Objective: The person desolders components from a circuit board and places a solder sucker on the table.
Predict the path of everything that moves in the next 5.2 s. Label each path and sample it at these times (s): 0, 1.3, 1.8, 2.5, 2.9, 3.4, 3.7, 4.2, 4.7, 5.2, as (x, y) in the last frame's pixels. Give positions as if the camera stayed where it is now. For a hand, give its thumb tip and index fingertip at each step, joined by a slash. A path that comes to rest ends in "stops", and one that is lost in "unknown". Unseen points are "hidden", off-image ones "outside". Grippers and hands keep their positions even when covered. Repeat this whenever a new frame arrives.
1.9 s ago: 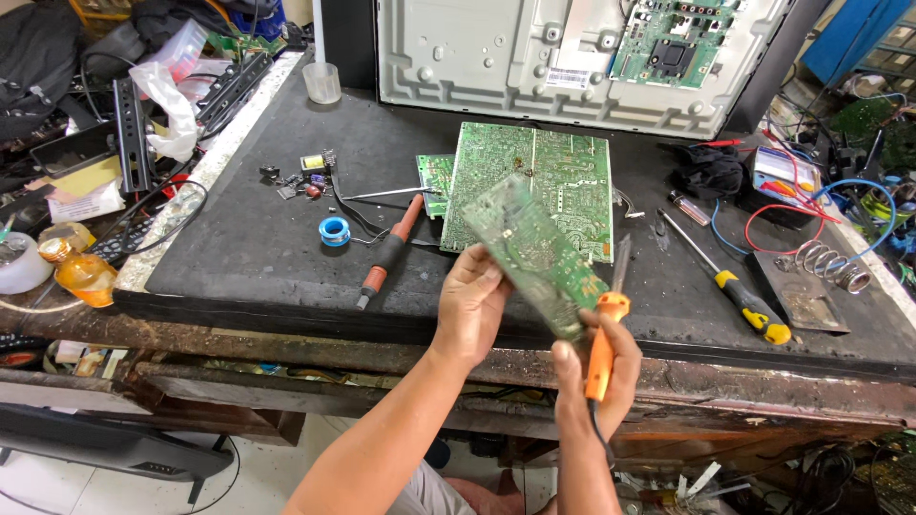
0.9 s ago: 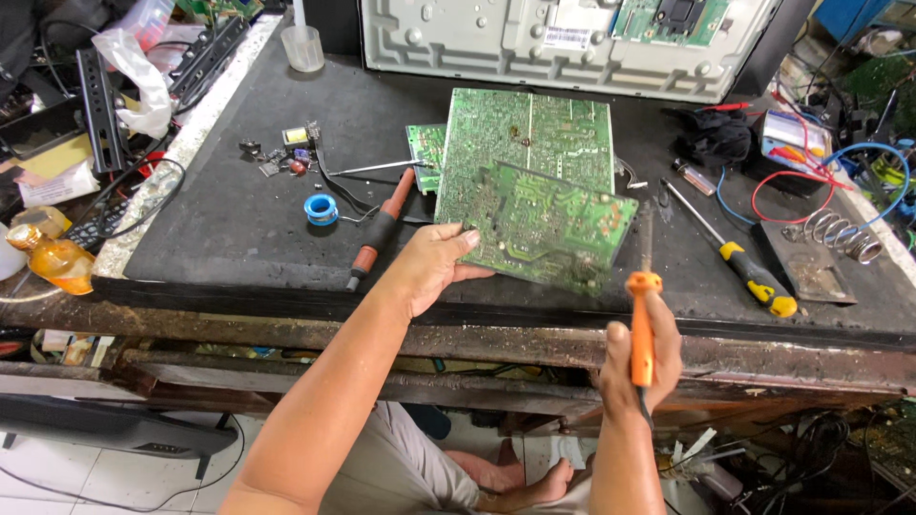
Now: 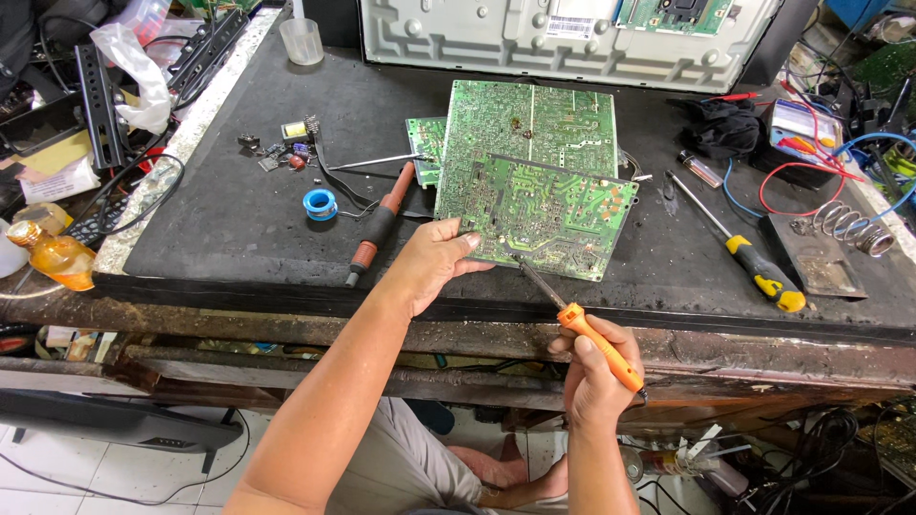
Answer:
orange soldering iron: (577, 322) (547, 339) (550, 338) (551, 337) (554, 337) (554, 337) (557, 337) (563, 338) (581, 335) (579, 331)
left hand: (479, 238)/(469, 223) (479, 235)/(479, 243) (480, 235)/(482, 241) (480, 235)/(470, 246) (479, 234)/(480, 242) (480, 235)/(486, 239) (480, 234)/(476, 242) (482, 241)/(462, 258) (477, 253)/(447, 263) (481, 255)/(450, 264)
right hand: (582, 342)/(592, 323) (537, 359)/(547, 342) (539, 359)/(551, 341) (539, 360)/(552, 342) (540, 358)/(554, 341) (541, 359)/(555, 342) (545, 357)/(558, 342) (554, 357)/(567, 338) (578, 353)/(591, 334) (582, 350)/(592, 331)

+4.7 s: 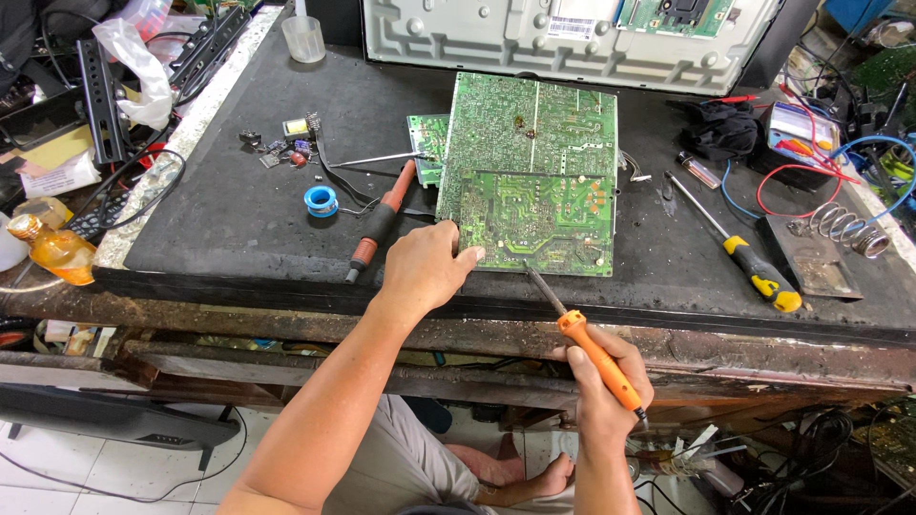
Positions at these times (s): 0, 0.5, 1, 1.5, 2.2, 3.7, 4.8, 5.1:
red and black solder sucker: (381, 220) (381, 220) (381, 220) (381, 220) (400, 185) (434, 251) (494, 202) (528, 213)
left hand: (478, 250)/(448, 260) (481, 252)/(451, 261) (481, 253)/(450, 260) (481, 253)/(449, 260) (423, 196)/(386, 184) (439, 219)/(462, 260) (515, 214)/(518, 201) (541, 242)/(551, 220)

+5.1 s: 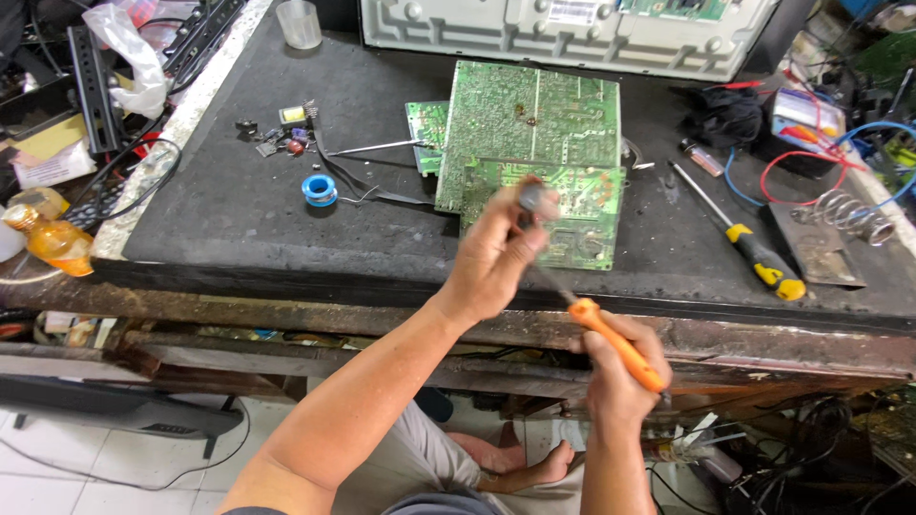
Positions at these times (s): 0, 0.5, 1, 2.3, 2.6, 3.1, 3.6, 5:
orange soldering iron: (591, 319) (617, 327) (590, 316) (581, 319) (581, 317) (570, 323) (575, 321) (585, 310)
red and black solder sucker: (530, 203) (453, 281) (440, 232) (460, 235) (462, 235) (458, 236) (461, 234) (471, 231)
left hand: (542, 232)/(552, 210) (438, 280)/(479, 321) (473, 245)/(477, 233) (485, 245)/(497, 241) (487, 245)/(497, 239) (484, 248)/(491, 236) (487, 245)/(495, 237) (498, 241)/(501, 225)
right hand: (590, 334)/(605, 317) (620, 344)/(634, 328) (592, 331)/(603, 315) (576, 339)/(596, 320) (577, 336)/(596, 315) (563, 346)/(579, 322) (570, 343)/(590, 321) (585, 321)/(600, 302)

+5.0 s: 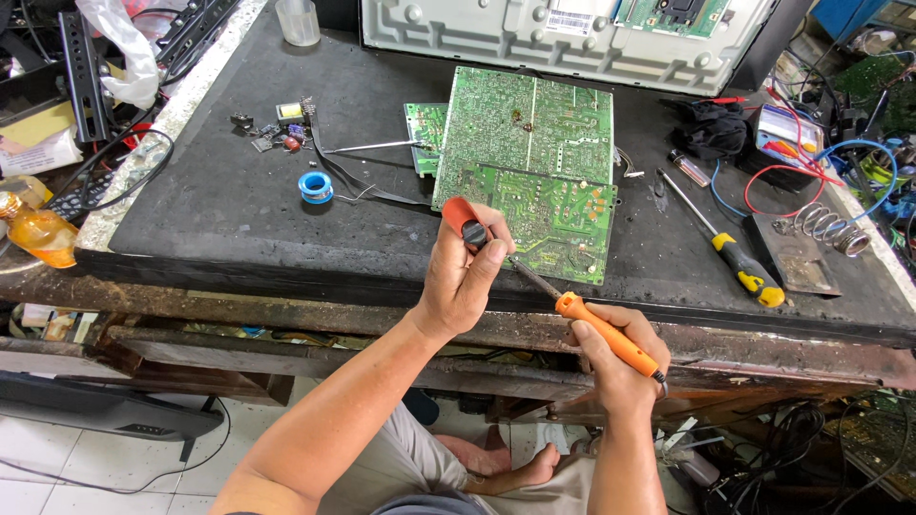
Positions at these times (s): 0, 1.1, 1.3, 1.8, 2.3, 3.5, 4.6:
orange soldering iron: (580, 312) (624, 336) (607, 333) (566, 324) (565, 317) (564, 301) (562, 301)
red and black solder sucker: (472, 230) (483, 234) (466, 278) (436, 254) (441, 260) stops
left hand: (498, 241)/(501, 225) (512, 258)/(516, 267) (455, 278)/(488, 314) (441, 233)/(454, 237) (455, 239)/(457, 228) (458, 244)/(459, 226) (466, 252)/(463, 229)
right hand: (579, 322)/(594, 304) (630, 353)/(639, 336) (608, 347)/(618, 331) (564, 341)/(580, 323) (565, 334)/(579, 317) (562, 314)/(579, 300) (561, 311)/(577, 298)

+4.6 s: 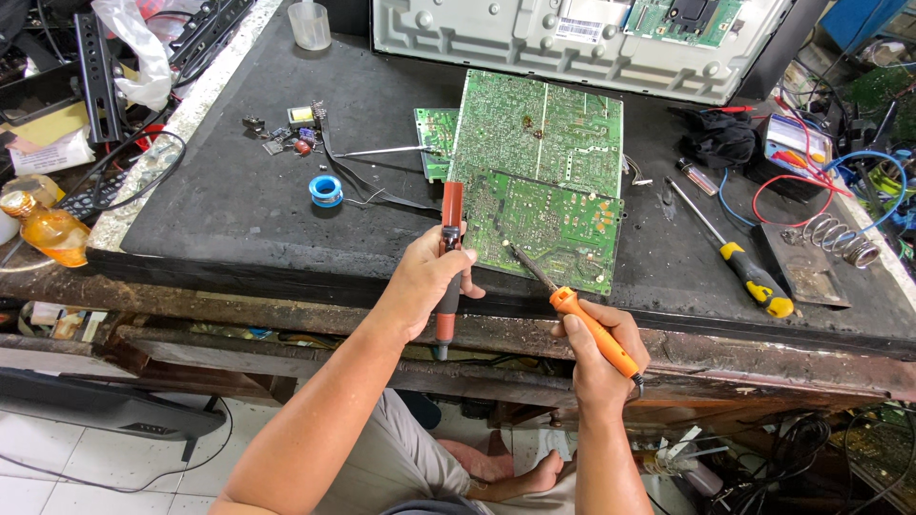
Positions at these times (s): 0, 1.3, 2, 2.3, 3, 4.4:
orange soldering iron: (571, 308) (577, 297) (576, 299) (575, 298) (649, 323) (586, 303)
red and black solder sucker: (448, 267) (447, 269) (484, 174) (519, 161) (524, 232) (443, 278)
left hand: (475, 257)/(472, 233) (470, 266)/(474, 243) (511, 182)/(513, 166) (537, 173)/(542, 160) (544, 247)/(557, 233) (471, 255)/(467, 271)
right hand: (569, 318)/(585, 305) (574, 309)/(589, 291) (567, 308)/(583, 291) (568, 308)/(585, 292) (653, 337)/(667, 326) (587, 315)/(601, 300)

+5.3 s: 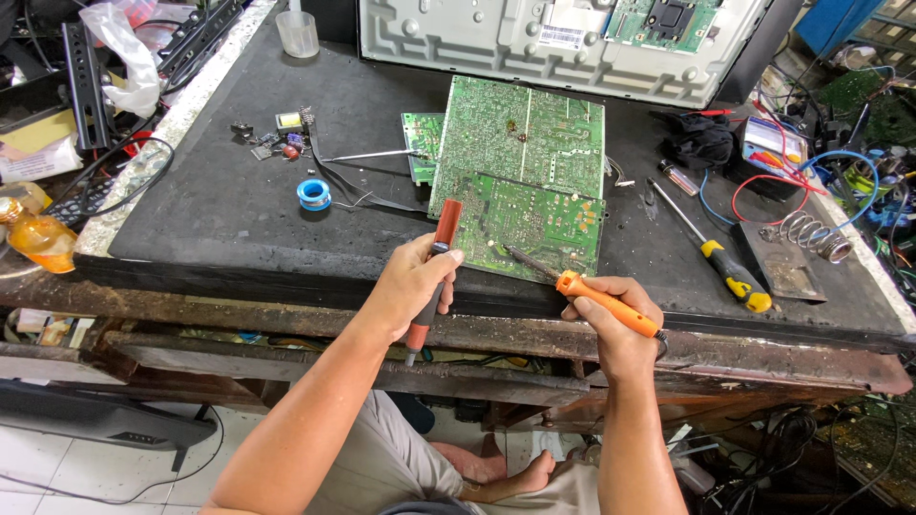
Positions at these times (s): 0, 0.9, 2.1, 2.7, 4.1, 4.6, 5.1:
orange soldering iron: (578, 289) (552, 309) (554, 311) (559, 310) (548, 312) stops
red and black solder sucker: (432, 279) (433, 281) (383, 129) (408, 149) (461, 237) (465, 223) (460, 217)
metal tweezers: (368, 154) (368, 154) (401, 152) (440, 178) (449, 276) (443, 261) (441, 248)
left hand: (461, 256)/(455, 273) (457, 259)/(459, 240) (374, 150)/(374, 131) (444, 166)/(435, 151) (471, 269)/(473, 260) (471, 256)/(474, 251) (473, 250)/(472, 247)
right hand: (580, 303)/(594, 284) (545, 324)/(565, 308) (550, 328)/(568, 311) (554, 326)/(572, 310) (536, 328)/(557, 311) (532, 328)/(550, 314) (534, 333)/(550, 319)

